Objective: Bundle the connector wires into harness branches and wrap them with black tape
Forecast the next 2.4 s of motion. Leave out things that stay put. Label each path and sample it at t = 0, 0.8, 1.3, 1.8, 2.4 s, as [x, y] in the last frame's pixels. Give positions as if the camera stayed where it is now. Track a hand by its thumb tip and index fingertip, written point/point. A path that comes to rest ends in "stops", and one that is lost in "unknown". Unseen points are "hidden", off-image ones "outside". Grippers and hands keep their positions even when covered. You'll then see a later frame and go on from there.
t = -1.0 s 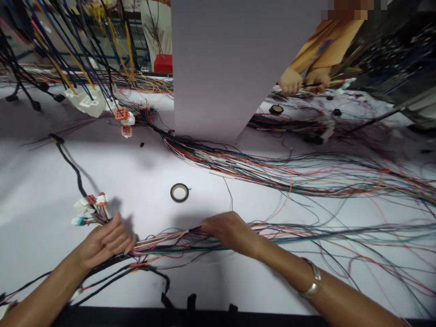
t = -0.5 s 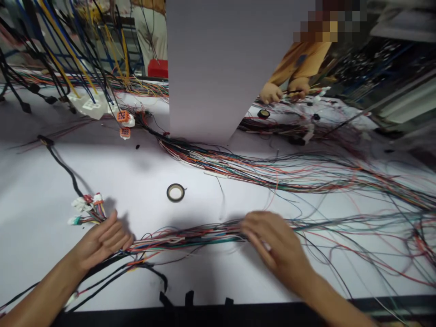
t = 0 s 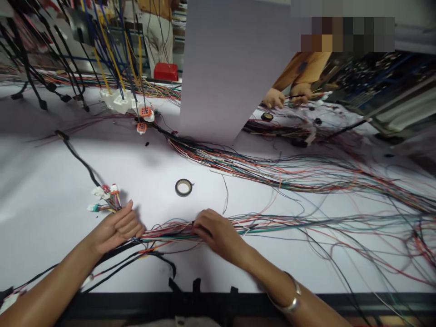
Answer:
left hand: [134, 203]/[115, 225] [135, 204]/[115, 225] [136, 203]/[116, 226] [128, 200]/[108, 223] [124, 199]/[105, 225]
right hand: [192, 229]/[193, 232] [195, 220]/[195, 225] [199, 236]/[204, 244] [210, 241]/[210, 249] [185, 250]/[180, 228]

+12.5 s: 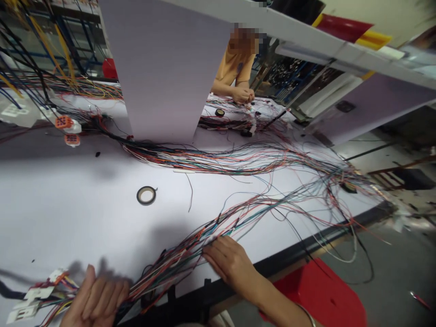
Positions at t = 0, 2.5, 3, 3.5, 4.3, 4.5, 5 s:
multicolored wire harness with connectors: [144, 283] [149, 302] [166, 296] [161, 282] [149, 270] [151, 275] [151, 282]
right hand: [205, 255]/[202, 254] [190, 247]/[203, 248] [243, 197]/[250, 203] [248, 192]/[255, 203] [160, 282]/[160, 286] [164, 285]/[162, 286] [70, 306]/[103, 269]

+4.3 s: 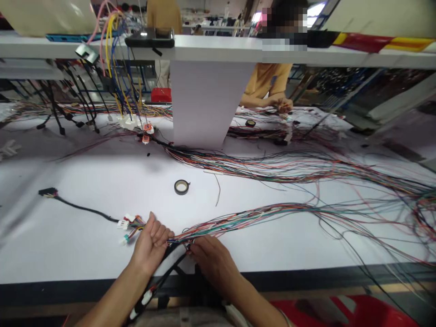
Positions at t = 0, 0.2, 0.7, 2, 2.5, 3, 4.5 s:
multicolored wire harness with connectors: [183, 238] [185, 239] [187, 239] [182, 227] [183, 226] [181, 226] [177, 223]
black tape roll: [181, 186] [181, 186] [181, 186] [181, 186] [180, 187] hidden [166, 174]
left hand: [154, 209]/[150, 236] [154, 210]/[152, 236] [172, 214]/[168, 233] [164, 213]/[171, 224] [166, 211]/[172, 224] [166, 210]/[172, 223] [169, 216]/[173, 232]
right hand: [190, 251]/[190, 256] [194, 249]/[193, 251] [137, 237]/[155, 223] [154, 189]/[157, 191] [181, 182]/[178, 186] [154, 186]/[155, 182] [140, 189]/[161, 194]

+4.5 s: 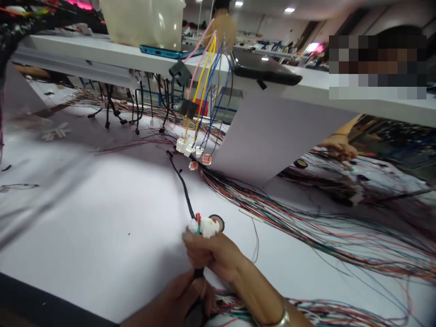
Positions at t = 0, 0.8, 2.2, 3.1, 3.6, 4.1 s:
multicolored wire harness with connectors: [221, 303] [223, 299] [202, 282] [204, 282] [197, 277] [198, 275]
black tape roll: [216, 223] [213, 222] [217, 309] [191, 252] [181, 258] [171, 265]
left hand: [204, 275]/[204, 298] [198, 258]/[199, 276] [198, 248]/[189, 257] [186, 268]/[186, 263] [183, 259]/[186, 257] [187, 257]/[187, 257]
right hand: [184, 237]/[202, 244] [212, 226]/[217, 229] [206, 301]/[213, 298] [196, 264]/[191, 264] [192, 261]/[185, 267] [189, 271]/[186, 264]

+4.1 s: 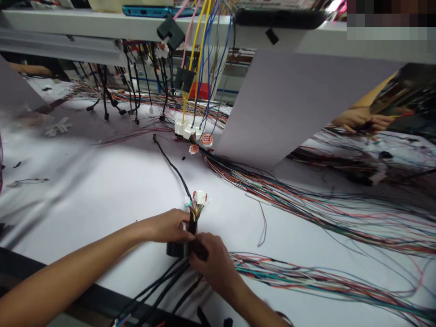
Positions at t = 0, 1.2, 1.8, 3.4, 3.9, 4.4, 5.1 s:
multicolored wire harness with connectors: [204, 257] [208, 261] [210, 265] [222, 319] outside hidden outside
black tape roll: [177, 248] [180, 257] [184, 260] [226, 235] stops
left hand: [193, 241]/[193, 240] [201, 248]/[192, 252] [204, 248]/[203, 245] unknown
right hand: [196, 253]/[193, 247] [199, 260]/[193, 258] [200, 265]/[193, 260] [185, 268]/[183, 257] outside unknown

